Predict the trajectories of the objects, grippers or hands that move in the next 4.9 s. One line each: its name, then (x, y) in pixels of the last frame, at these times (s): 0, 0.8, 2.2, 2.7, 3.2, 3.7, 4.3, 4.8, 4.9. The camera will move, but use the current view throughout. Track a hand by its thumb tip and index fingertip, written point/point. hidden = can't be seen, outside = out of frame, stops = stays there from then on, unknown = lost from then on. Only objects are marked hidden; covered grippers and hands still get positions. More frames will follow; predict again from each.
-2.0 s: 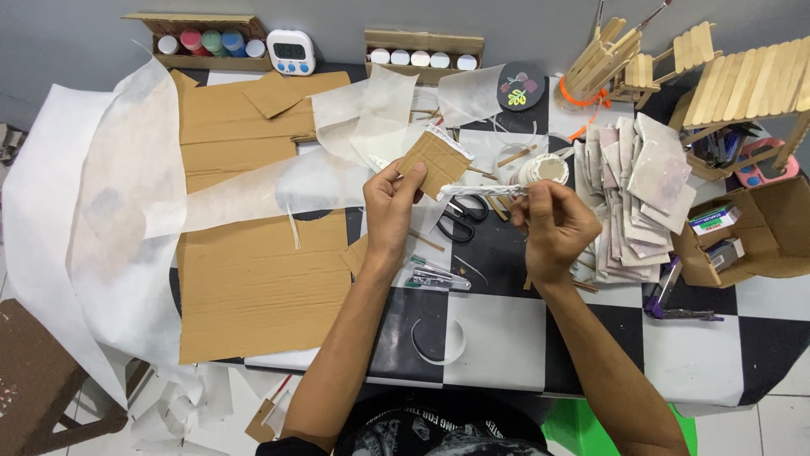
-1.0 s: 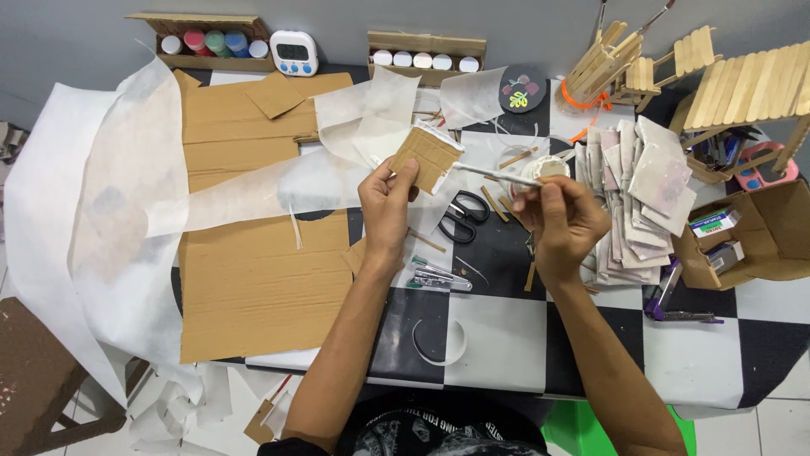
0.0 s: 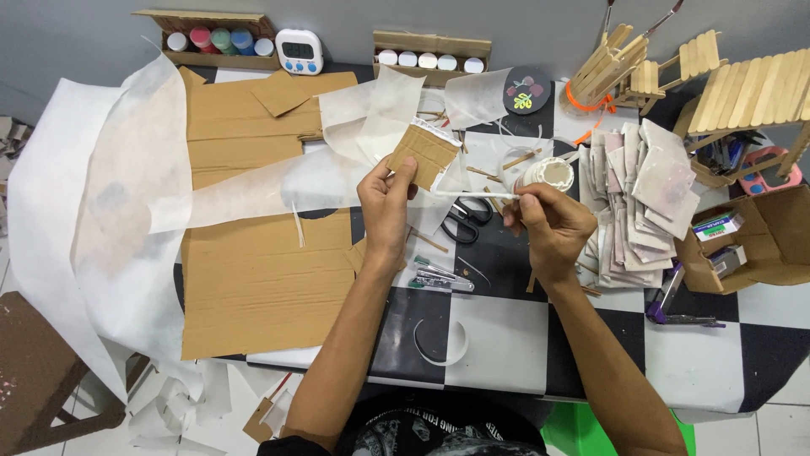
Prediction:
glue-coated flat stick: (477, 194) (488, 184) (490, 185) (495, 184) (511, 173) (496, 184) (507, 178) stops
right hand: (523, 195)/(514, 194) (526, 192)/(525, 188) (535, 186)/(530, 187) (543, 185)/(536, 187) (565, 182)/(555, 187) (542, 187)/(534, 196) (558, 185)/(547, 194) (566, 182)/(554, 190) (564, 183)/(554, 191)

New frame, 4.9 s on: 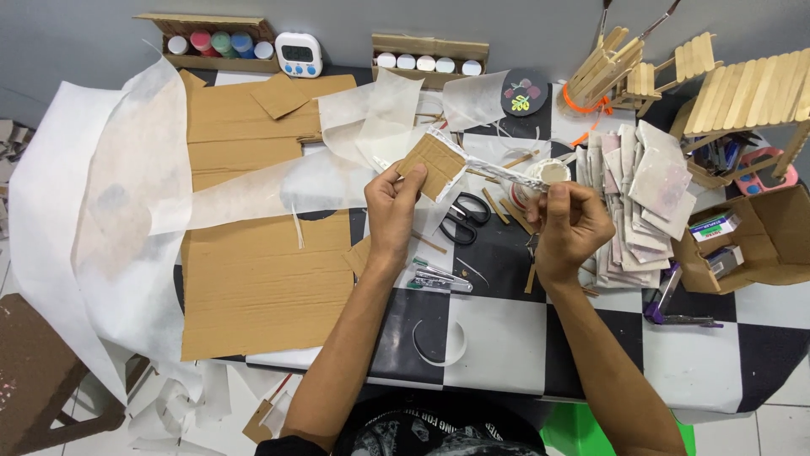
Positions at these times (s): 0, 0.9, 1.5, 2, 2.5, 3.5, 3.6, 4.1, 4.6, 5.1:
small cardboard square with white edges: (433, 165) (433, 165) (432, 166) (434, 173) (438, 167) (441, 177) (440, 177) (446, 176) stops
glue-coated flat stick: (508, 175) (499, 183) (532, 162) (613, 154) (529, 153) (489, 151) (479, 161) (459, 172) (469, 167) (477, 167)
left hand: (426, 163)/(433, 154) (428, 163)/(436, 156) (426, 164)/(433, 156) (428, 169)/(427, 171) (433, 170)/(427, 159) (441, 175)/(443, 166) (432, 181)/(436, 178) (441, 175)/(430, 200) (444, 176)/(435, 197) (438, 178)/(438, 183)
right hand: (561, 184)/(551, 192) (548, 184)/(537, 198) (584, 181)/(569, 191) (680, 155)/(663, 168) (577, 168)/(576, 163) (540, 155)/(534, 147) (524, 167)/(522, 160) (498, 183)/(499, 175) (507, 178)/(507, 170) (517, 179)/(515, 169)

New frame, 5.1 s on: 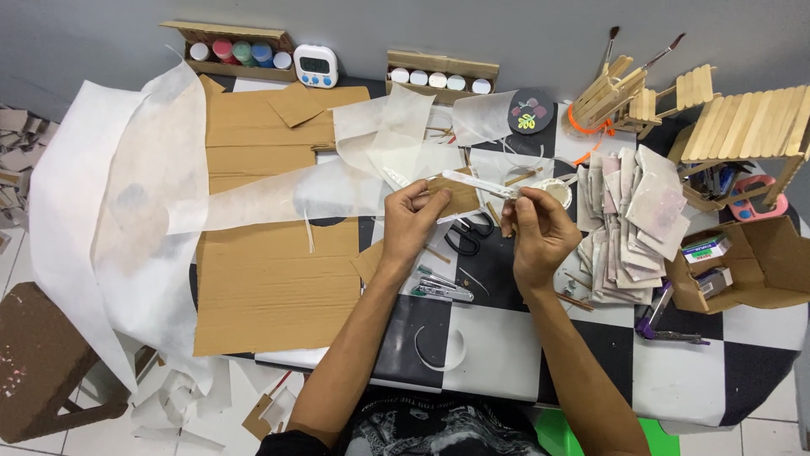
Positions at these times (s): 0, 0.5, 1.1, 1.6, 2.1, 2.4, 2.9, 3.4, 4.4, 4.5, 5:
small cardboard square with white edges: (453, 195) (453, 187) (454, 189) (456, 193) (450, 204) (450, 202) (447, 199) (445, 194) (448, 179) stops
glue-coated flat stick: (482, 185) (472, 185) (475, 189) (486, 185) (601, 190) (568, 187) (566, 182) (601, 175) (519, 182) (512, 179) (505, 193)
left hand: (445, 193)/(444, 198) (448, 193)/(445, 177) (450, 198)/(448, 180) (452, 197)/(450, 181) (455, 194)/(454, 196) (455, 198)/(454, 177) (458, 200)/(448, 190) (454, 203)/(419, 163) (448, 202)/(409, 151) stops
right hand: (520, 199)/(519, 189) (509, 203)/(507, 191) (511, 203)/(511, 193) (519, 201)/(519, 192) (662, 183)/(652, 201) (576, 186)/(582, 189) (584, 172)/(592, 173) (661, 155)/(647, 174) (565, 170)/(564, 164) (560, 173)/(561, 166) (547, 179)/(549, 168)

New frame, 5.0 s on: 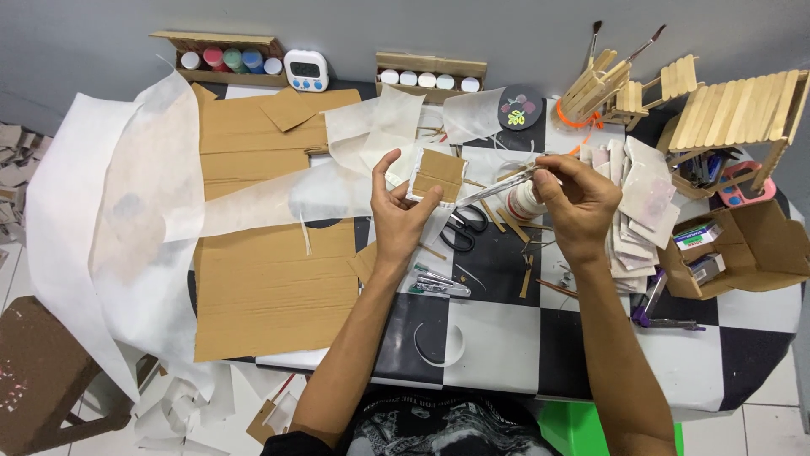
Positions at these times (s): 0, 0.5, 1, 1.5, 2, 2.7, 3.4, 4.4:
glue-coated flat stick: (499, 186) (499, 184) (506, 176) (508, 189) (500, 196) (575, 157) (553, 180) (560, 176)
left hand: (442, 194)/(399, 151) (448, 197)/(406, 152) stops
right hand: (540, 171)/(541, 159) (539, 167)/(538, 158) (544, 162)/(544, 154) (558, 166)/(552, 173) (543, 175)/(539, 185) (630, 167)/(622, 164) (555, 173)/(561, 178) (606, 178)/(612, 164)

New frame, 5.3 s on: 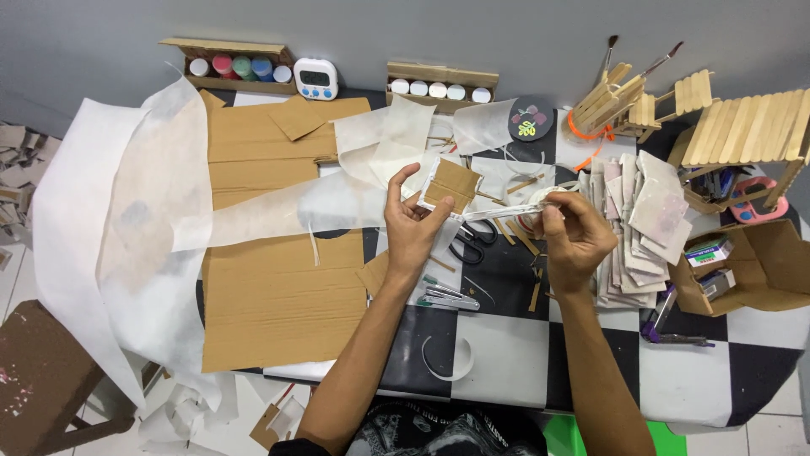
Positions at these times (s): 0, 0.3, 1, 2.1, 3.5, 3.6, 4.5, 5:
glue-coated flat stick: (502, 212) (502, 211) (512, 212) (510, 212) (516, 213) (511, 213) (516, 213) (528, 200)
left hand: (453, 204)/(414, 165) (457, 205)/(419, 166) (459, 207)/(421, 165) (461, 209)/(424, 167) (463, 209)/(427, 166) (463, 210)/(428, 167) stops
right hand: (548, 204)/(547, 198) (546, 203)/(545, 198) (555, 200)/(551, 195) (557, 206)/(551, 199) (559, 209)/(557, 204) (551, 208)/(551, 202) (563, 209)/(560, 205) (572, 206)/(572, 199)

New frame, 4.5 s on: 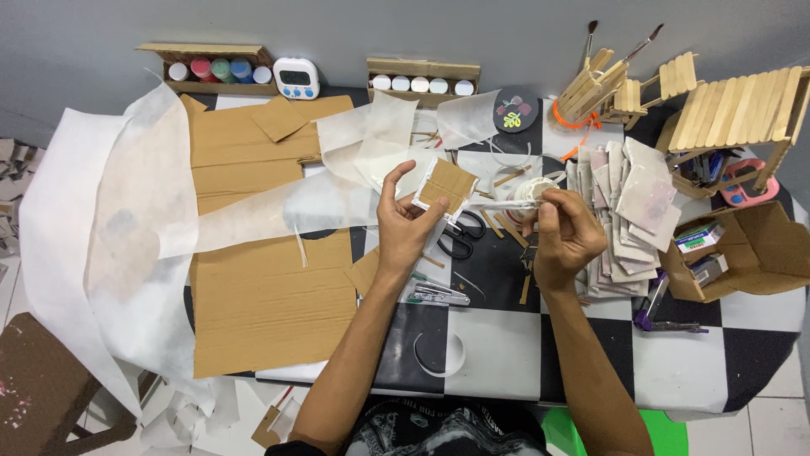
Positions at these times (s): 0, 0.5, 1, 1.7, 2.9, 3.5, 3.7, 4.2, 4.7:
glue-coated flat stick: (501, 205) (513, 191) (507, 202) (499, 194) (509, 189) (511, 190) (503, 202) stops

